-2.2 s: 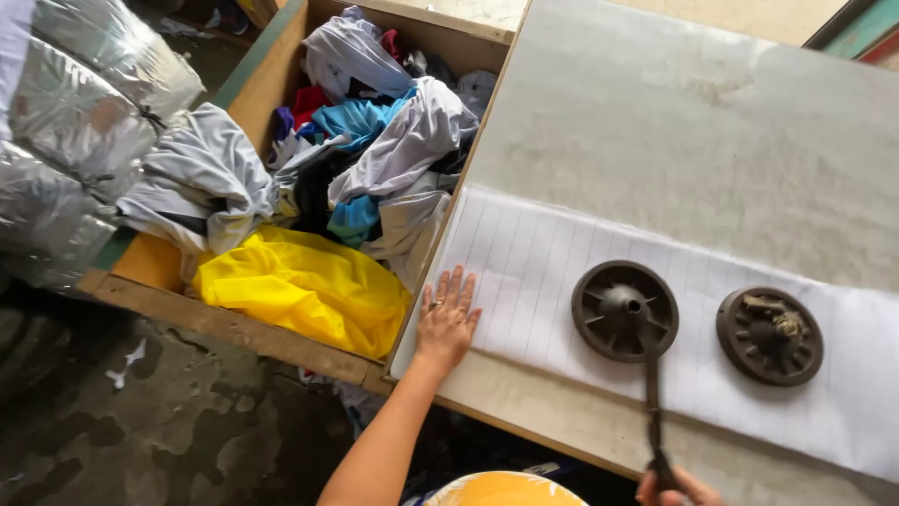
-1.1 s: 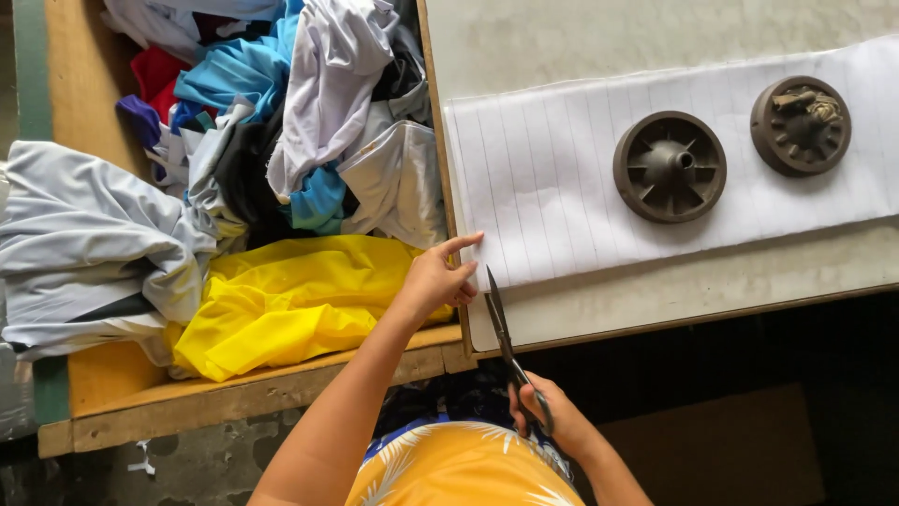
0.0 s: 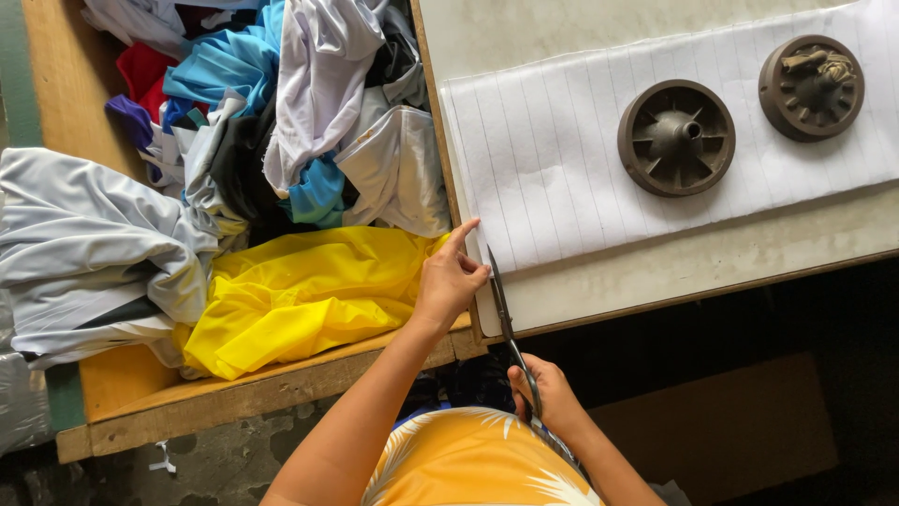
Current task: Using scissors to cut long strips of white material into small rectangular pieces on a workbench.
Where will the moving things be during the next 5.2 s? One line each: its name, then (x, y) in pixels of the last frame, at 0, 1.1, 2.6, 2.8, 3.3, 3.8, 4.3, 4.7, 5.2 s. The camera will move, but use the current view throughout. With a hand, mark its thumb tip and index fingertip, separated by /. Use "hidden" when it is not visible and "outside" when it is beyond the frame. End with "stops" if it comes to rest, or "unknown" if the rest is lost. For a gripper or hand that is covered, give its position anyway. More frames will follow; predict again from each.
large black scissors: (510, 337) (504, 301) (501, 286) (499, 280) (501, 270) (494, 248) (494, 242) (490, 225) (483, 206)
left hand: (486, 270)/(477, 219) (475, 236)/(476, 216) (462, 165)/(453, 147) (461, 167)/(454, 147) (461, 164)/(454, 144) (464, 166)/(453, 145) (458, 126)/(442, 104) stops
right hand: (509, 367)/(517, 388) (502, 325)/(508, 351) (497, 311)/(511, 336) (496, 296)/(502, 327) (491, 282)/(511, 313) (490, 254)/(499, 291) (489, 257)/(503, 290) (487, 229)/(490, 267) (480, 213)/(487, 252)

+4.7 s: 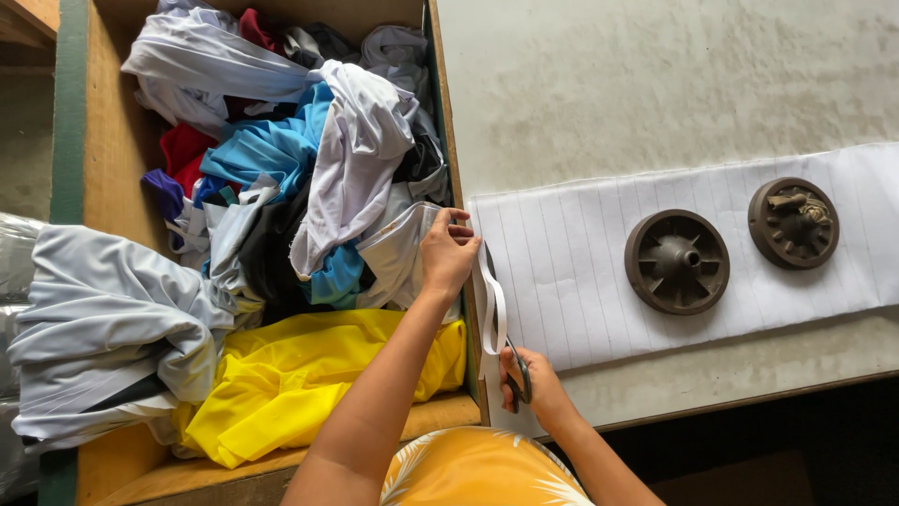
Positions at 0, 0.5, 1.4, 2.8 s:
large black scissors: (507, 337) (502, 318) (495, 294) (497, 309)
thin white fabric strip: (490, 288) (488, 285) (484, 280) (237, 472)
left hand: (480, 238)/(470, 221) (478, 237)/(469, 220) (471, 225)/(460, 202) (120, 500)/outside
right hand: (505, 344)/(504, 377) (500, 328)/(502, 362) (491, 301)/(493, 337) (504, 335)/(521, 357)

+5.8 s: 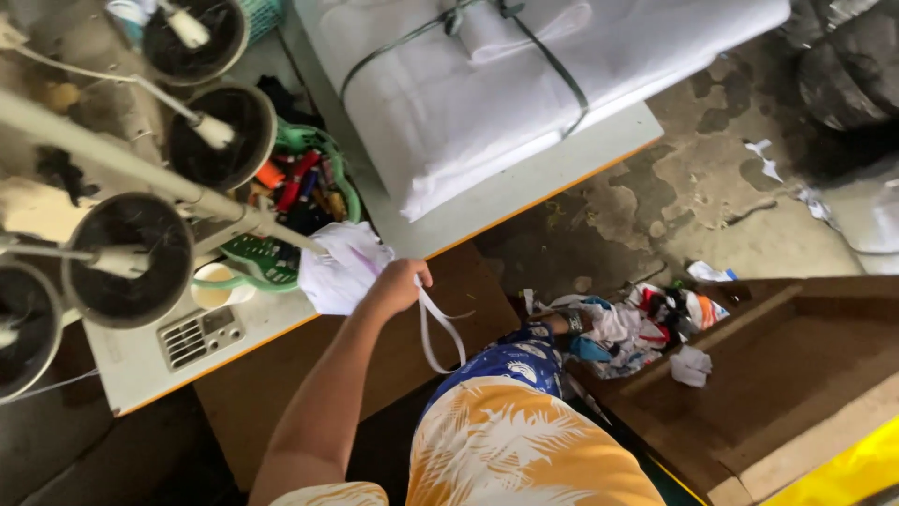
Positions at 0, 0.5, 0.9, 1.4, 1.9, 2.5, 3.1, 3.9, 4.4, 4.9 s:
thin white fabric strip: (438, 323) (423, 363) (430, 337) (461, 340) hidden hidden hidden hidden hidden hidden
left hand: (415, 291)/(430, 285) (416, 326)/(432, 328) (408, 297)/(415, 286) (429, 324)/(439, 316) (693, 373)/(717, 385) outside outside outside outside outside

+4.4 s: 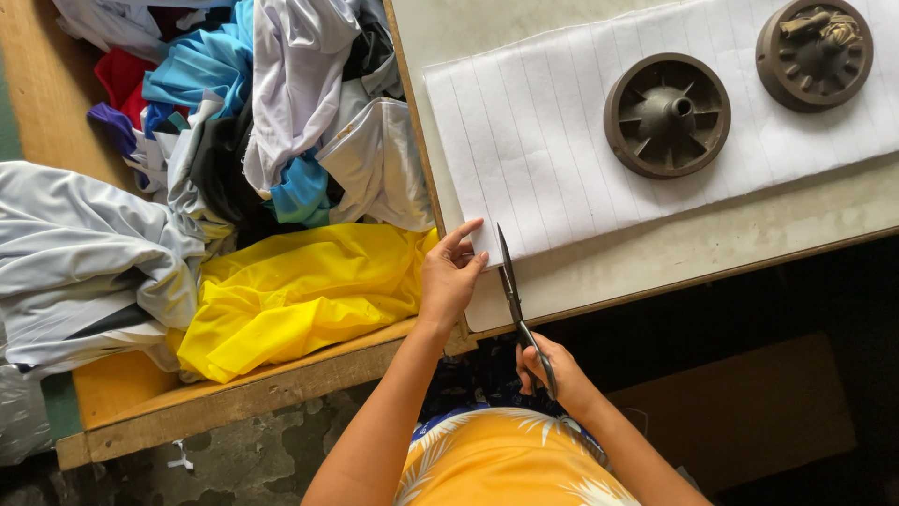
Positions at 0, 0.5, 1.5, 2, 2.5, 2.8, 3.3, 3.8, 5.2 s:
large black scissors: (517, 312) (517, 310) (517, 312) (514, 299) (510, 283) (510, 280) (508, 270) (506, 266) (497, 222)
left hand: (488, 254)/(482, 220) (489, 254)/(483, 220) (488, 257)/(479, 227) (478, 217)/(472, 201) (474, 217)/(470, 198) (474, 216)/(470, 197) (476, 217)/(467, 193) (461, 182)/(454, 162) (462, 157)/(450, 139)
right hand: (527, 349)/(522, 365) (522, 345)/(524, 363) (518, 349)/(530, 369) (517, 338)/(527, 360) (512, 322)/(523, 345) (510, 317)/(523, 340) (503, 298)/(517, 327) (502, 291)/(515, 321) (487, 242)/(502, 277)

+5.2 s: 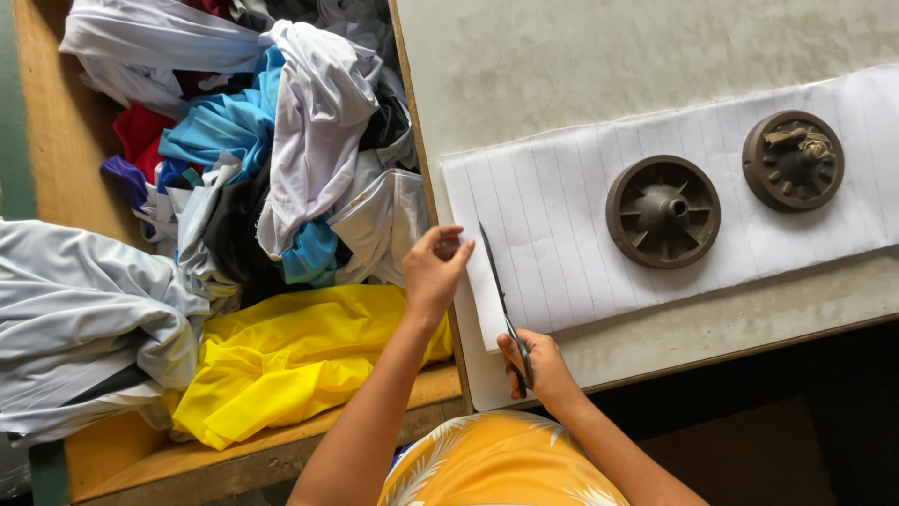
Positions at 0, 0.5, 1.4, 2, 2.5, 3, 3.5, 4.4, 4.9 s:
large black scissors: (506, 311) (502, 298) (496, 274) (491, 243) (488, 233) (500, 313) (500, 390) (631, 495) (585, 389)
wider folded white fabric strip: (475, 254) (475, 254) (475, 254) (475, 254) (474, 253) (377, 300) (387, 387) (589, 447) (495, 385)
left hand: (474, 247)/(464, 229) (465, 230)/(462, 217) (459, 203)/(455, 186) (460, 205)/(458, 186) (460, 204)/(457, 185) (383, 250)/(387, 229) (403, 374)/(418, 348) (603, 450)/(636, 448) (529, 367)/(555, 340)
right hand: (496, 331)/(508, 364) (494, 319)/(513, 347) (485, 294)/(494, 324) (480, 265)/(499, 296) (479, 254)/(497, 282) (520, 370)/(521, 365) (541, 461)/(543, 440) outside (589, 457)/(602, 456)

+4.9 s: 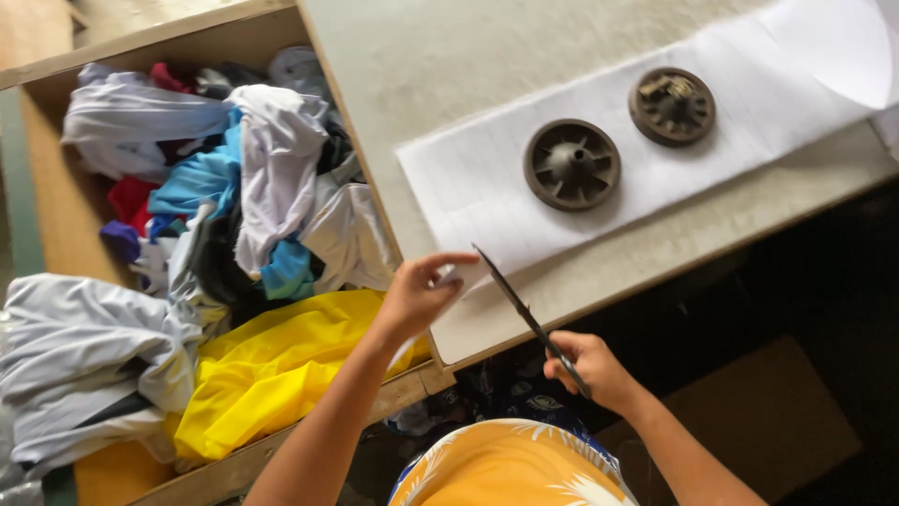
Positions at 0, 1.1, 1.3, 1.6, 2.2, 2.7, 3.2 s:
large black scissors: (528, 316) (457, 134) (453, 126) (439, 60) (466, 52) (487, 157) (485, 152)
wider folded white fabric strip: (435, 309) (376, 122) (374, 128) (399, 137) (364, 55) outside outside
left hand: (461, 289)/(478, 263) (391, 104)/(409, 88) (392, 110)/(400, 89) (415, 124)/(413, 111) (368, 139)/(372, 112) (382, 117)/(410, 59) (386, 116)/(412, 50)
right hand: (543, 373)/(556, 372) (468, 161)/(494, 170) (460, 152)/(482, 161) (421, 113)/(436, 111) (463, 104)/(477, 110) (529, 183)/(550, 172) (526, 182)/(552, 165)

